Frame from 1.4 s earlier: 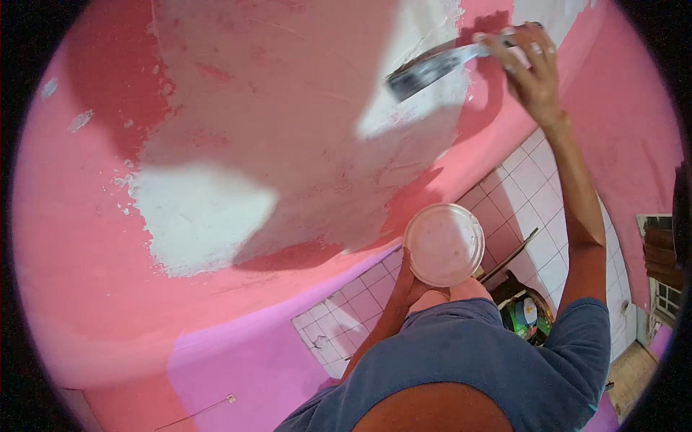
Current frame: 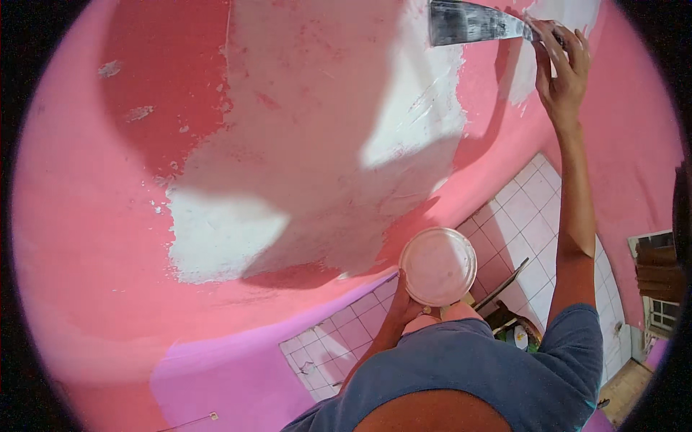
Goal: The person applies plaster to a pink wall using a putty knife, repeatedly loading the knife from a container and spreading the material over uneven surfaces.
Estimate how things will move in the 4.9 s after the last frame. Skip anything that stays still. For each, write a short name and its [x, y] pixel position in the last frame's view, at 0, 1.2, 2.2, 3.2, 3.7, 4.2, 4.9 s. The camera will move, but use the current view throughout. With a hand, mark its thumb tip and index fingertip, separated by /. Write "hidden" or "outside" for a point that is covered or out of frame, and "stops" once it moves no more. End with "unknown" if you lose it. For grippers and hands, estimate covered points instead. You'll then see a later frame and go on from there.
metal putty knife: [503, 25] outside [372, 181] [396, 137] [423, 220] [487, 192] [433, 133]
round white plastic plaster lid: [437, 266] [437, 265] [438, 265] [438, 267] [433, 268] [420, 256] [402, 272]
left hand: [435, 277]/[427, 256] [430, 276]/[425, 257] [404, 270]/[426, 256] [403, 266]/[428, 256] [405, 275]/[419, 254] [382, 258]/[404, 243] [378, 282]/[386, 262]
right hand: [533, 42]/[527, 21] [535, 1]/outside [408, 169]/[384, 175] [444, 131]/[417, 120] [437, 237]/[424, 218] [498, 226]/[488, 208] [420, 162]/[432, 147]

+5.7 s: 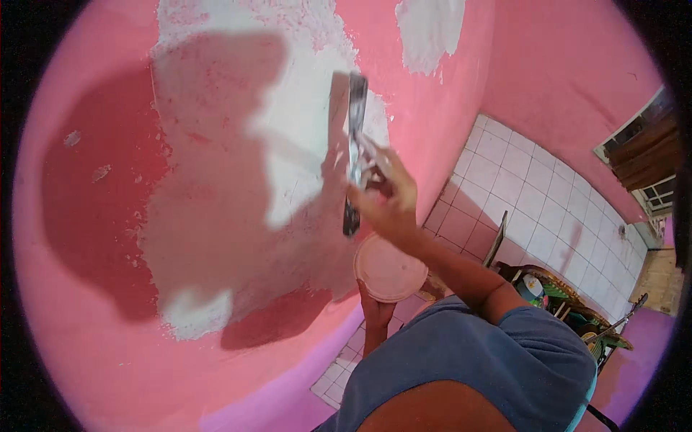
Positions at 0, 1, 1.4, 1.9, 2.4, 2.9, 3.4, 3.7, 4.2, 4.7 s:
metal putty knife: [355, 149] [324, 213] [336, 113] [330, 223] [322, 189] [332, 120] [330, 246] [322, 130] [330, 253] [307, 192]
left hand: [358, 279]/[373, 263] [366, 281]/[381, 266] [370, 281]/[382, 263] [368, 278]/[384, 262] [367, 282]/[383, 266] [370, 283]/[380, 262] [374, 286]/[379, 264] [370, 282]/[380, 263] [369, 282]/[382, 266] [397, 287]/[380, 266]
right hand: [344, 185]/[359, 140] [329, 241]/[327, 199] [332, 153]/[339, 101] [338, 253]/[329, 211] [329, 219]/[321, 188] [332, 165]/[330, 119] [343, 269]/[331, 242] [325, 174]/[320, 129] [344, 275]/[331, 248] [319, 224]/[309, 191]

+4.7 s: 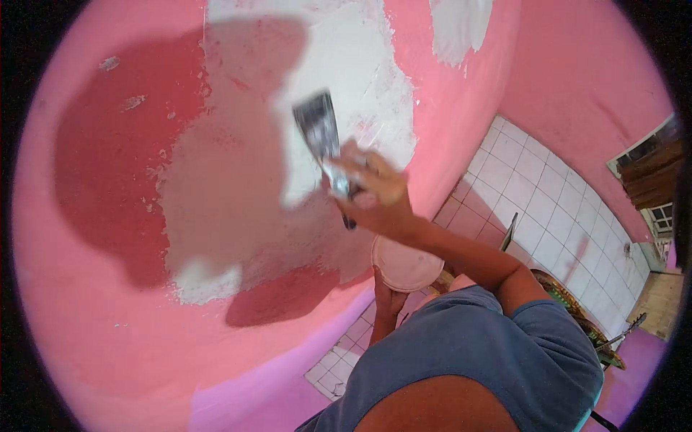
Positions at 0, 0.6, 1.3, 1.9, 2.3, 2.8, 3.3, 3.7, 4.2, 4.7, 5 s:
metal putty knife: [331, 162] [319, 121] [383, 87] [379, 193] [364, 94] [367, 83] [369, 185] [341, 131] [374, 84] [371, 192] [370, 69]
left hand: [408, 271]/[392, 251] [382, 265]/[393, 252] [382, 265]/[394, 247] [375, 265]/[391, 249] [413, 271]/[396, 249] [381, 263]/[396, 248] [379, 266]/[394, 250] unknown
right hand: [339, 196]/[334, 160] [328, 174]/[326, 139] [378, 119]/[384, 83] [378, 218]/[381, 188] [366, 126]/[368, 91] [372, 126]/[369, 88] [374, 205]/[372, 179] [351, 164]/[345, 133] [370, 126]/[373, 90] [375, 212]/[374, 187] [366, 106]/[373, 72]

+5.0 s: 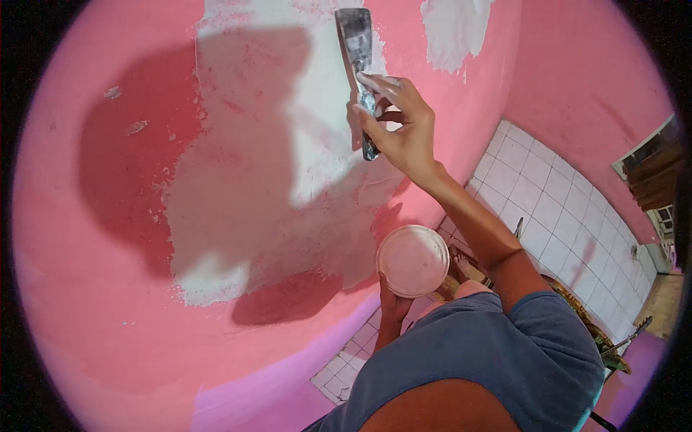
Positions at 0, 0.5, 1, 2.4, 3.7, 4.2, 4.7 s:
metal putty knife: [363, 82] [378, 168] [379, 166] [525, 212] [513, 228] [505, 229] [501, 221]
round white plastic plaster lid: [412, 261] [411, 261] [412, 261] hidden [475, 198] [484, 210] [458, 204]
right hand: [361, 119]/[367, 85] [378, 194]/[378, 166] [381, 184]/[381, 159] [537, 230]/[534, 213] [529, 233]/[518, 221] [520, 238]/[510, 224] [515, 231]/[505, 216]

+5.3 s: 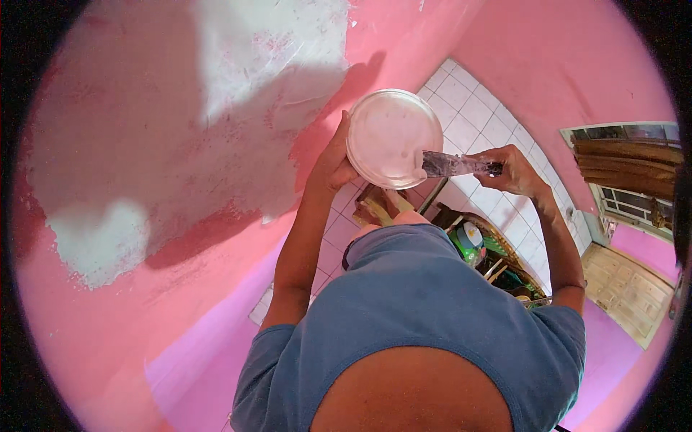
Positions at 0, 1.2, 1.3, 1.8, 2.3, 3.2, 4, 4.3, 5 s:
metal putty knife: [460, 165] [404, 134] [382, 141] [356, 166] [385, 144] [321, 50] [322, 40] [349, 5] [329, 18]
round white plastic plaster lid: [394, 138] [359, 169] [349, 177] [336, 165] [340, 155] hidden [337, 189] [340, 189] [344, 188]
left hand: [342, 112]/[380, 115] [316, 169]/[344, 154] [304, 179]/[334, 161] [308, 185]/[327, 164] [309, 180]/[330, 157] unknown
right hand: [482, 180]/[469, 159] [423, 164]/[409, 144] [404, 160]/[387, 150] [377, 177]/[373, 156] [407, 160]/[388, 156] [343, 62]/[328, 40] [350, 49]/[324, 32] [366, 29]/[344, 5] [354, 32]/[329, 13]

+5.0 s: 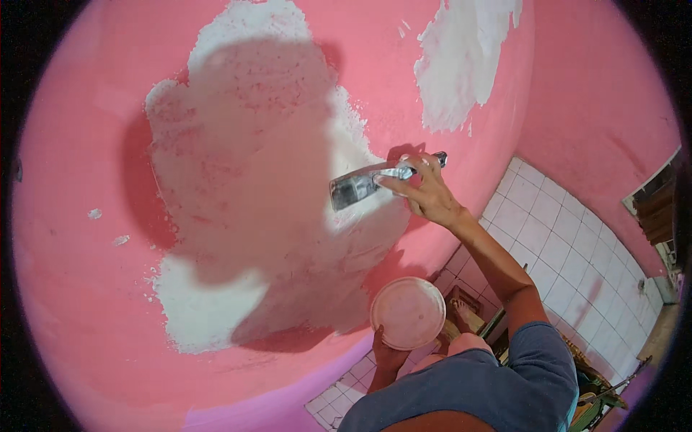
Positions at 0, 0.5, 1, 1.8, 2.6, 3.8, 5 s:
metal putty knife: [387, 177] [434, 145] outside outside [391, 195] [375, 210] [392, 233]
round white plastic plaster lid: [408, 313] [410, 305] [416, 293] [416, 298] [405, 314] [409, 316] [411, 319]
left hand: [380, 326]/[397, 312] [384, 319]/[401, 304] [392, 307]/[403, 295] [386, 315]/[407, 300] [380, 325]/[394, 314] [381, 325]/[398, 314] [384, 327]/[401, 316]
right hand: [410, 186]/[385, 176] [439, 160]/[431, 133] outside outside [389, 218]/[399, 188] [386, 234]/[383, 208] [399, 246]/[394, 226]

